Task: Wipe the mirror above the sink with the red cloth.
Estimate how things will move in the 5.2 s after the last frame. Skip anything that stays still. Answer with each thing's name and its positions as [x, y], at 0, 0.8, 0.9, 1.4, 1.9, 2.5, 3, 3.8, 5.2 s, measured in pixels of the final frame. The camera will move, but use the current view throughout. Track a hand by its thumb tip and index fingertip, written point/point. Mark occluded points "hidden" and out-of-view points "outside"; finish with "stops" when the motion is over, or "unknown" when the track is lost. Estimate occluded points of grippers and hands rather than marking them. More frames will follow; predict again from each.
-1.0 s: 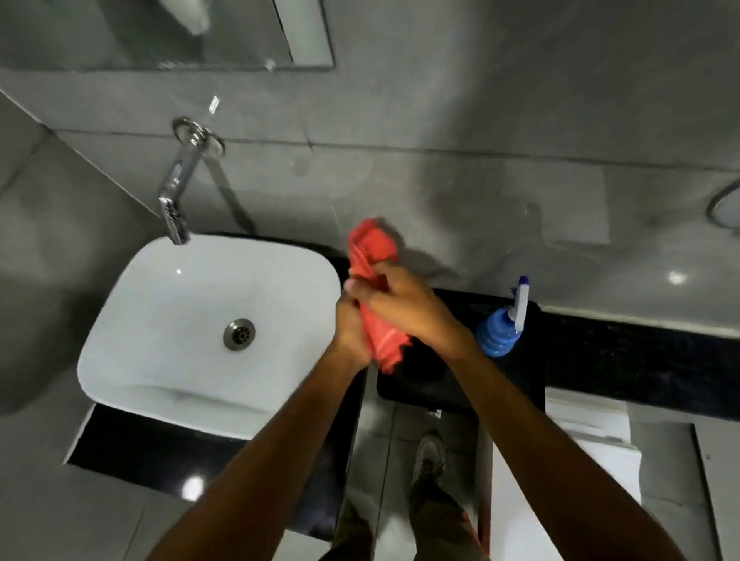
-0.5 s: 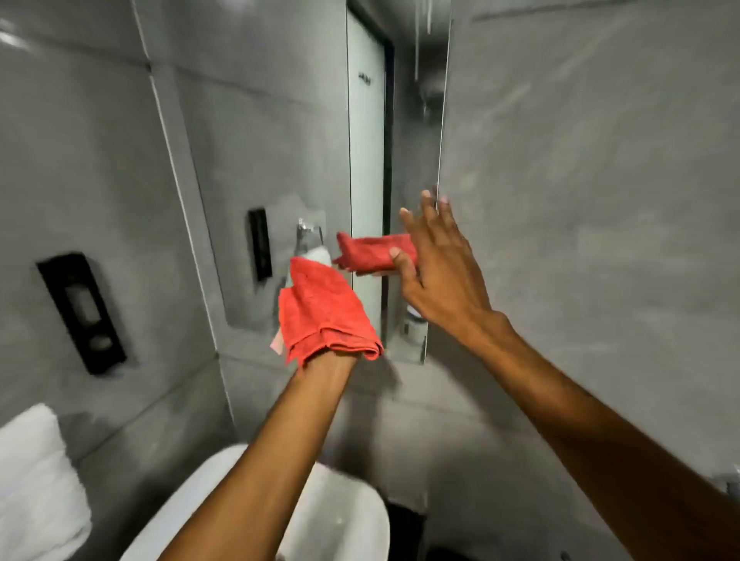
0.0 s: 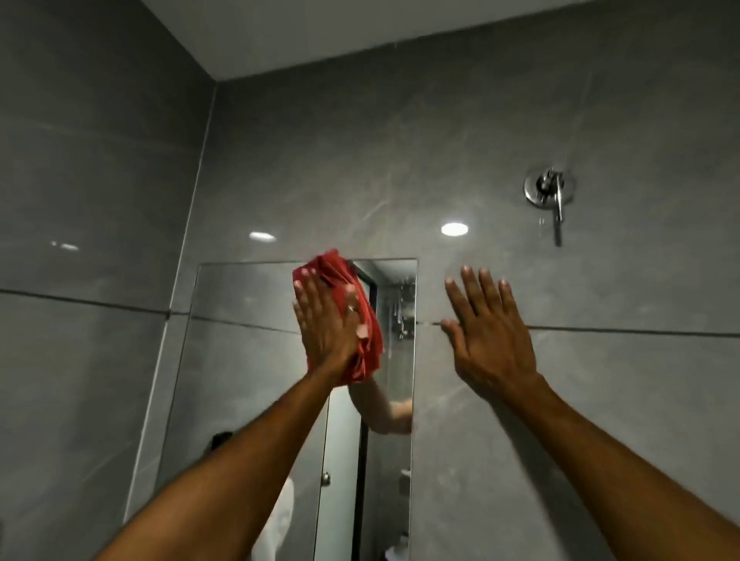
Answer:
red cloth: [340, 316] [393, 290] [393, 299] [381, 521] outside [383, 296] [247, 304] [191, 447] [301, 517]
left hand: [345, 292]/[303, 277] [424, 273]/[394, 237] [425, 285]/[397, 248] [416, 509]/[387, 459] outside/[388, 549] [410, 290]/[395, 250] [265, 283]/[248, 254] [216, 427]/[197, 391] [316, 493]/[283, 462]
right hand: [445, 320]/[456, 278] [448, 323]/[454, 281] [449, 323]/[455, 281] [432, 441]/[445, 395] outside/[455, 500] [407, 306]/[418, 264] [307, 296]/[320, 256] [252, 389]/[264, 346] [406, 518]/[404, 459]

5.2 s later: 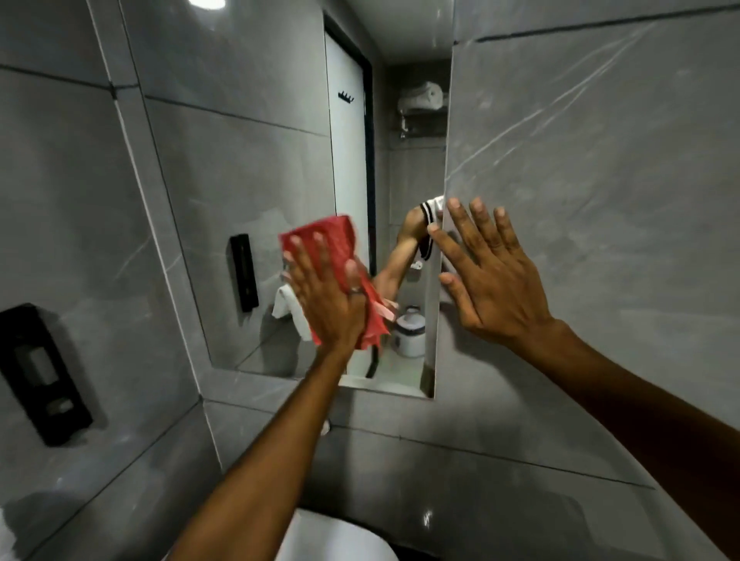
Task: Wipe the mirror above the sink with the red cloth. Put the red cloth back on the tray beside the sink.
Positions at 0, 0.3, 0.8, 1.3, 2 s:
red cloth: [335, 281] [390, 197] [417, 72] [466, 451] outside
left hand: [347, 261]/[306, 238] [425, 177]/[385, 131] [445, 33]/outside [436, 403]/[486, 411] outside
right hand: [444, 264]/[440, 212] [465, 211]/[471, 151] [509, 218]/[524, 163] [514, 424]/[491, 440] outside

